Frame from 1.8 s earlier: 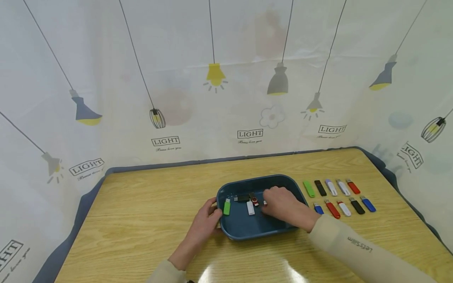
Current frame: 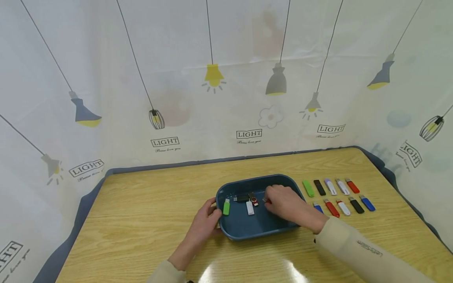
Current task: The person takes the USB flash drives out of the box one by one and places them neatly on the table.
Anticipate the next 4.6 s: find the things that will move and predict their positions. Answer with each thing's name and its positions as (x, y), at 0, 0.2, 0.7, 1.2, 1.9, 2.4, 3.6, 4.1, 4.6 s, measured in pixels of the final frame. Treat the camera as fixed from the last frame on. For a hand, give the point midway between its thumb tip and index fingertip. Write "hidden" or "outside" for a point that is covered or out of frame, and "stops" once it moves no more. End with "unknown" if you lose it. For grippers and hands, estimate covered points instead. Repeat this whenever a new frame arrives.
dark red USB flash drive: (268, 201) (269, 200) (285, 193) (305, 195) (328, 220) (330, 232) stops
right hand: (267, 201) (267, 199) (278, 194) (296, 197) (319, 213) (320, 223) (321, 223) (307, 200) (273, 192)

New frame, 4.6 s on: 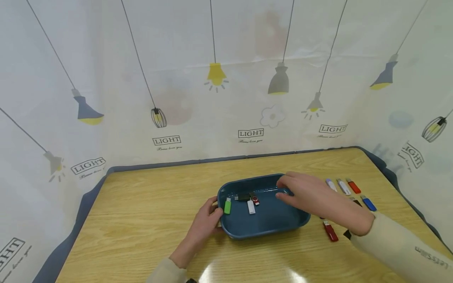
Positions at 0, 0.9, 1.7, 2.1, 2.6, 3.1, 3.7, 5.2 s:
black USB flash drive: (243, 197) (241, 198) hidden hidden hidden hidden hidden (292, 186)
right hand: (275, 192) (243, 199) (241, 202) (238, 201) (237, 201) (237, 200) (240, 200) (283, 188)

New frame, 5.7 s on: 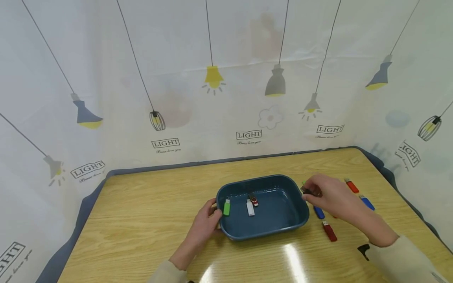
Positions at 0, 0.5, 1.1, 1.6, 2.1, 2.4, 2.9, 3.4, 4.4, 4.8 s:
black USB flash drive: (311, 192) (331, 203) (345, 225) (344, 229) (344, 229) (344, 229) (345, 230) (345, 230) hidden hidden
right hand: (300, 192) (321, 204) (335, 218) (334, 222) (335, 222) (335, 223) (335, 217) (325, 197) (263, 193) (245, 194)

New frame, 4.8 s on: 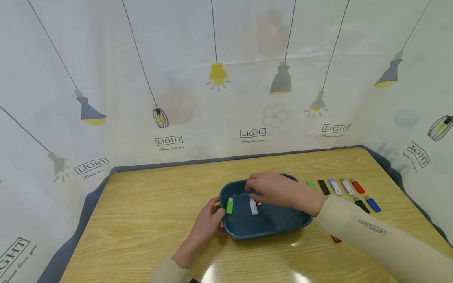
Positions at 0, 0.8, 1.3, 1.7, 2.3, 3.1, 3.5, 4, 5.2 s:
green USB flash drive: (229, 206) (229, 206) (232, 210) (239, 212) (238, 211) (238, 209) (239, 204) (252, 193) (307, 197)
right hand: (249, 193) (235, 199) (231, 205) (235, 203) (234, 205) (237, 203) (241, 201) (253, 196) (301, 197)

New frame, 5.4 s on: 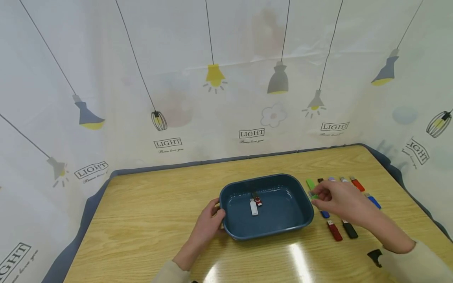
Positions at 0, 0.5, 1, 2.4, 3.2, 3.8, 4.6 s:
green USB flash drive: (315, 197) (337, 203) (360, 217) (363, 227) (363, 228) (361, 224) (361, 224)
right hand: (309, 198) (331, 203) (350, 214) (353, 221) (352, 220) (336, 198) (276, 188)

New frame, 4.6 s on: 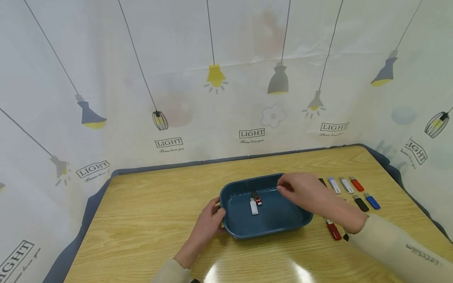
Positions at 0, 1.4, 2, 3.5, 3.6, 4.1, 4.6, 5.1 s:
white USB flash drive: (254, 207) (253, 210) (254, 213) (250, 211) (250, 211) (251, 207) (258, 193) (287, 190)
right hand: (276, 187) (252, 205) (250, 208) (250, 208) (250, 208) (250, 204) (257, 191) (280, 187)

